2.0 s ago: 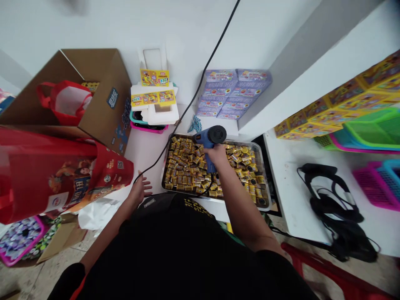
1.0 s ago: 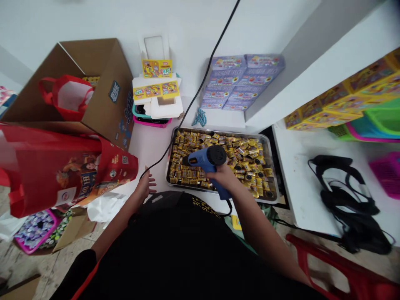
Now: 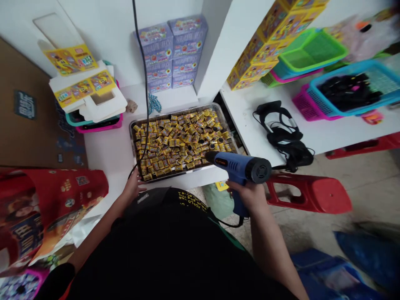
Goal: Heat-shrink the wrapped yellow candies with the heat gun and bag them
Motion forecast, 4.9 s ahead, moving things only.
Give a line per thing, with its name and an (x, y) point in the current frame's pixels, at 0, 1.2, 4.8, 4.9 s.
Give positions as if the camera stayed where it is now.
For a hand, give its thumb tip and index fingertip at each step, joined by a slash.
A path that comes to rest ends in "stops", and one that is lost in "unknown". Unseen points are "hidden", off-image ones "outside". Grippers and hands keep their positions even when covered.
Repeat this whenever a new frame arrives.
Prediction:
blue heat gun: (241, 168) (254, 165) (220, 162) (230, 160)
right hand: (256, 184)/(263, 175) (271, 179)/(275, 180) (239, 164)/(245, 168) (252, 166)/(258, 172)

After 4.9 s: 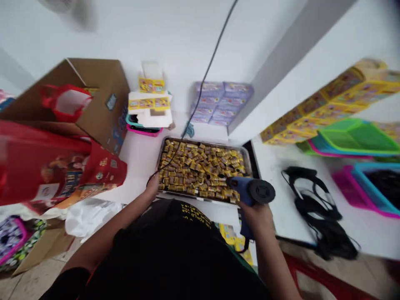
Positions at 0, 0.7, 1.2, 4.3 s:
blue heat gun: (249, 191) (239, 191) hidden (198, 163)
right hand: (270, 206)/(276, 213) (257, 208)/(262, 210) unknown

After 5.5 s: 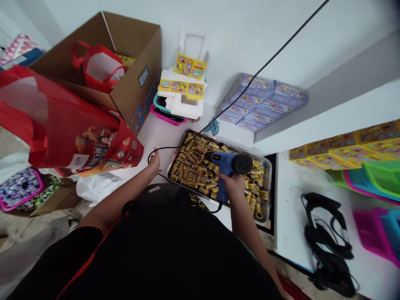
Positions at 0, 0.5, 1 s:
blue heat gun: (229, 163) (216, 172) (218, 186)
left hand: (181, 149)/(184, 157) (184, 155)/(188, 165) (193, 159)/(197, 168)
right hand: (246, 176)/(251, 177) (237, 194)/(241, 189) (239, 209)/(246, 203)

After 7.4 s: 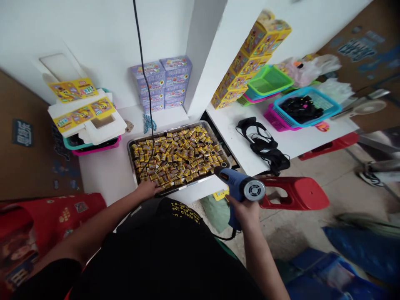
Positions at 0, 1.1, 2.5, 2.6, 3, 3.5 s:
blue heat gun: (239, 185) (229, 176) (217, 172) stops
pile of wrapped yellow candies: (177, 158) (177, 158) (177, 158) (177, 158) (184, 162) (186, 161)
left hand: (187, 194)/(181, 195) (172, 207)/(168, 213) (165, 172)/(163, 182) (169, 169)/(162, 177) (192, 151)/(184, 150) (186, 144)/(186, 144)
right hand: (257, 196)/(267, 191) (251, 186)/(255, 179) unknown

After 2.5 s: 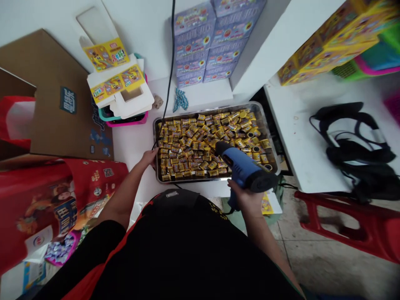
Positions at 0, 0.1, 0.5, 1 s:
left hand: (189, 150)/(185, 159) (193, 148)/(185, 154) (221, 133)/(212, 130) (215, 124)/(215, 123)

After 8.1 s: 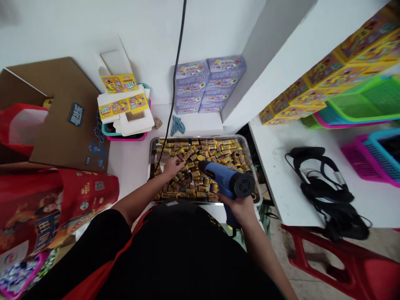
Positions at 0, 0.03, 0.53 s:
left hand: (213, 165)/(209, 167) (213, 164)/(209, 165) (215, 157)/(211, 157)

